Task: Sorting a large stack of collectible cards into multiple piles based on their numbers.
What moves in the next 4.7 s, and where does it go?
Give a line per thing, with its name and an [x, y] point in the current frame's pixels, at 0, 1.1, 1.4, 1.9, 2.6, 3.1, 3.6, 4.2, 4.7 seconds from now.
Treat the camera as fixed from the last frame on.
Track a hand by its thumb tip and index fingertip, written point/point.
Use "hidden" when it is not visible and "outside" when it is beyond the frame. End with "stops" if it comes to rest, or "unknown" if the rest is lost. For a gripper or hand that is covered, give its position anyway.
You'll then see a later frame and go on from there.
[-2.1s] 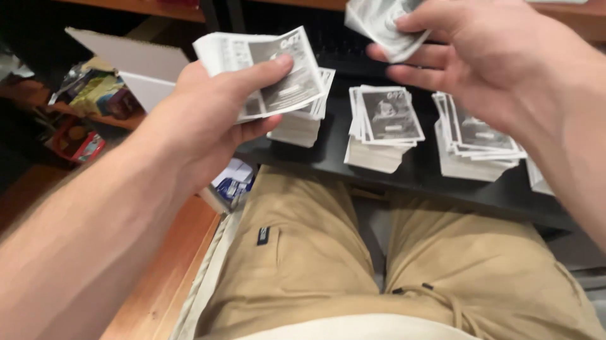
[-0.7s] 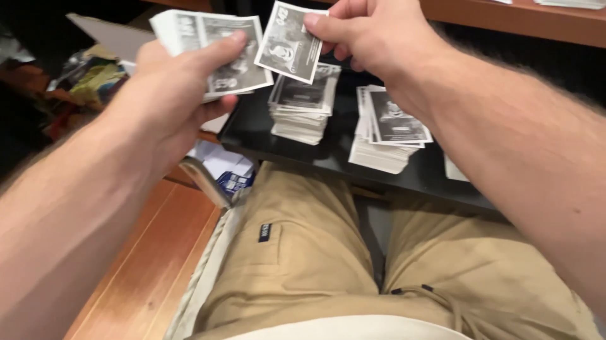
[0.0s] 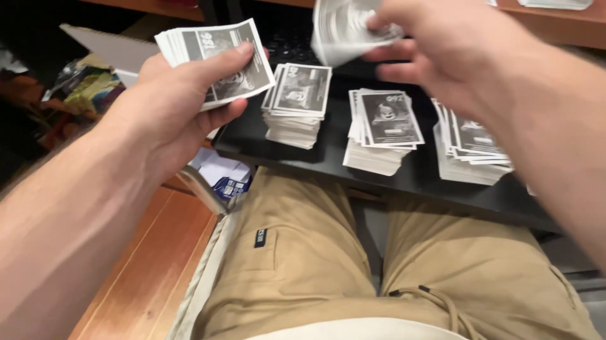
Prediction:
handful stack of numbered cards: [216, 62] [334, 89] [338, 87] [308, 58] [322, 82] [322, 74] [316, 81] [306, 83] [300, 88]
gray card 063: [352, 28] hidden hidden [378, 112] stops
gray card 186: [230, 61] [577, 131] outside stops
small bunch of gray cards: hidden hidden hidden [442, 50] [455, 53] [414, 54] [397, 77] [380, 91] [399, 80]
gray card 167: hidden hidden hidden hidden hidden hidden hidden [326, 72] [303, 84]
left hand: [253, 49]/[242, 47] [349, 66]/[357, 86] [373, 74]/[360, 76] [341, 39]/[329, 39] [368, 63]/[352, 75] [373, 66]/[355, 63] [371, 82]/[359, 84] [359, 78]/[353, 78] [365, 73]/[357, 71]
right hand: [370, 26]/[381, 4] [547, 120]/[548, 99] [452, 45]/[426, 61] [435, 65]/[445, 62] [440, 58]/[444, 63] [397, 59]/[402, 65] [369, 76]/[371, 97] [374, 82]/[376, 98] [404, 62]/[397, 80]

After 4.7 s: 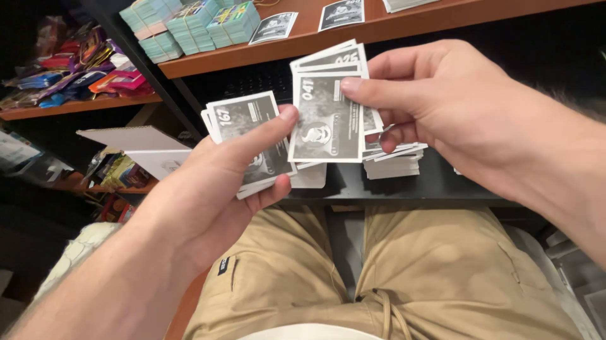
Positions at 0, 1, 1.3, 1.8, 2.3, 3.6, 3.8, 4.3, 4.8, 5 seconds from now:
handful stack of numbered cards: [248, 142] [268, 143] [294, 162] [297, 158] [211, 127] [291, 142] [302, 161] [315, 136] [303, 147] [304, 139]
small bunch of gray cards: [329, 109] [309, 67] [319, 81] [344, 113] hidden [226, 133] stops
gray card 167: [250, 137] [283, 156] [294, 162] [296, 159] [211, 127] [291, 142] [302, 161] [316, 136] [305, 147] [306, 140]
left hand: [296, 113]/[300, 108] [295, 120]/[318, 103] [312, 125]/[318, 123] [337, 114]/[360, 125] [264, 91]/[264, 111] [317, 122]/[336, 136] [329, 123]/[358, 150] [300, 108]/[338, 160] [286, 115]/[360, 152] [289, 106]/[351, 130]
right hand: [340, 86]/[341, 102] [276, 144]/[302, 18] [283, 148]/[313, 27] [302, 135]/[335, 25] [316, 74]/[337, 7] [294, 205]/[257, 75] [286, 208]/[237, 83] [283, 186]/[269, 102] [278, 210]/[265, 86] [274, 207]/[271, 76]

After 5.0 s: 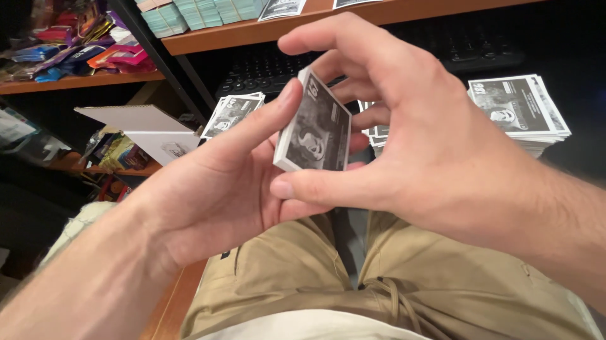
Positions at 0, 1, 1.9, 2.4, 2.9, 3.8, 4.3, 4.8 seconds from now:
handful stack of numbered cards: [314, 125] [291, 133] [298, 140] [332, 141] [333, 152] [323, 145] [328, 151] [342, 156]
gray card 167: [317, 125] [317, 128] [521, 34] [589, 77] [557, 107] [557, 107] hidden hidden
gray card 191: hidden hidden [319, 131] [363, 136] [362, 147] outside hidden hidden
gray card 177: hidden hidden hidden hidden hidden [343, 140] [425, 114] [575, 100]
gray card 081: hidden hidden hidden hidden hidden hidden [353, 148] [366, 152]
left hand: [300, 89]/[361, 117] [327, 112]/[334, 107] [316, 125]/[304, 136] [342, 124]/[339, 130] [342, 135]/[354, 134] [329, 129]/[342, 125] [358, 138]/[362, 124] [362, 136]/[369, 125]
right hand: [282, 194]/[282, 57] [334, 90]/[352, 114] [544, 10]/[548, 29] outside/[604, 23] outside [594, 77]/[604, 28] [440, 101]/[456, 108] outside/[579, 21]

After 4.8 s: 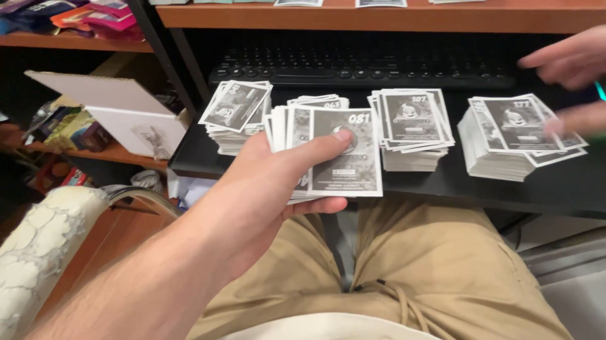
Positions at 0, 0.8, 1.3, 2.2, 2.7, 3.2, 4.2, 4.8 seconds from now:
handful stack of numbered cards: [324, 153] [313, 149] [293, 134] [225, 116] [240, 125] [277, 137] [299, 143] [204, 92]
gray card 081: [345, 151] [333, 148] [320, 131] [313, 124] stops
gray card 140: hidden hidden [271, 143] [245, 117] [343, 76] [410, 107] [399, 123] [399, 123]
gray card 151: hidden hidden hidden hidden [265, 118] [306, 128] [521, 124] hidden
gray numbered card: hidden hidden hidden hidden hidden hidden [328, 138] [281, 64]
left hand: [348, 135]/[350, 126] [326, 131]/[318, 136] [307, 120]/[300, 119] [249, 104]/[251, 97] [270, 112]/[273, 105] [285, 121]/[290, 121] [304, 133]/[306, 132] [228, 80]/[221, 82]
right hand: [547, 150]/[515, 61] [490, 169]/[458, 119] [492, 148]/[476, 73] [293, 90]/[312, 85] [354, 98]/[357, 97] [406, 100]/[409, 80] [508, 80]/[515, 59] [286, 54]/[297, 36]

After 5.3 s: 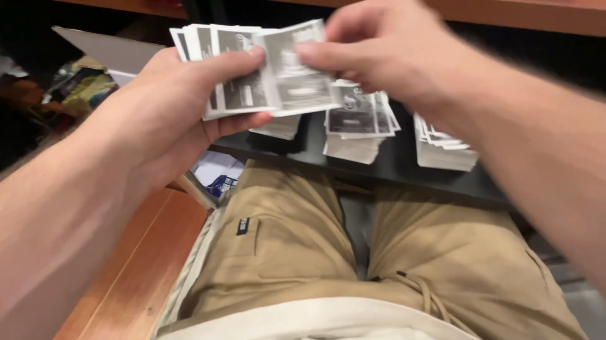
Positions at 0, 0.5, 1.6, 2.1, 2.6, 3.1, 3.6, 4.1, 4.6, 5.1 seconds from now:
handful stack of numbered cards: [232, 71] [305, 89] [316, 111] [352, 104] [331, 110] [236, 77] [208, 81] [308, 98] [390, 82] [410, 99]
gray card 100: [298, 68] [462, 114] hidden hidden hidden hidden hidden hidden hidden hidden
gray card 143: hidden [340, 88] hidden [458, 117] stops
gray card 188: hidden hidden [435, 55] [588, 111] [588, 111] [588, 111] [588, 111] [588, 111] hidden hidden
gray card 032: hidden hidden [339, 109] [398, 95] [493, 43] [332, 56] [314, 60] [294, 65] [271, 71] [271, 71]
gray card 192: hidden hidden hidden hidden [361, 101] [270, 67] [269, 68] outside [602, 127] [573, 128]
gray card 173: hidden hidden hidden hidden hidden hidden hidden [324, 95] [433, 81] [554, 96]
left hand: [272, 54]/[272, 51] [334, 82]/[333, 76] [349, 98]/[351, 91] [384, 93]/[363, 90] [363, 95]/[374, 93] [248, 65]/[262, 72] [239, 67]/[249, 66] [352, 34]/[344, 41] [418, 69]/[413, 64] [457, 81]/[427, 88]
right hand: [314, 47]/[331, 51] [404, 66]/[418, 79] [437, 92]/[440, 87] [577, 96]/[586, 70] [470, 79]/[478, 78] [335, 45]/[344, 31] [266, 50]/[288, 63] [567, 38]/[579, 19] [481, 97]/[473, 107] [570, 66]/[562, 42]

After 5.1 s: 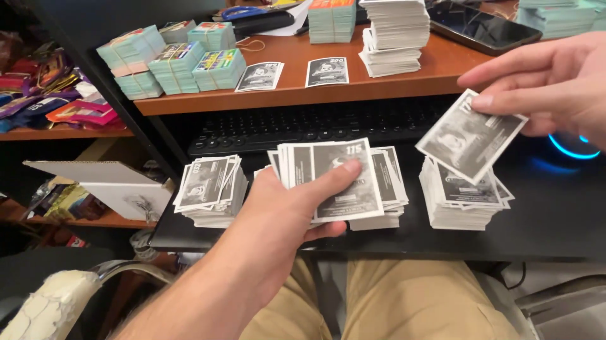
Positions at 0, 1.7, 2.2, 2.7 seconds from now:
handful stack of numbered cards: [327, 181] [285, 178] [287, 189] [273, 189]
gray card 115: [347, 179] [353, 190] stops
left hand: [357, 164]/[344, 164] [296, 170]/[277, 173] [298, 175]/[280, 173] [290, 177]/[293, 165]
right hand: [474, 110]/[462, 89] [487, 124]/[494, 116] unknown

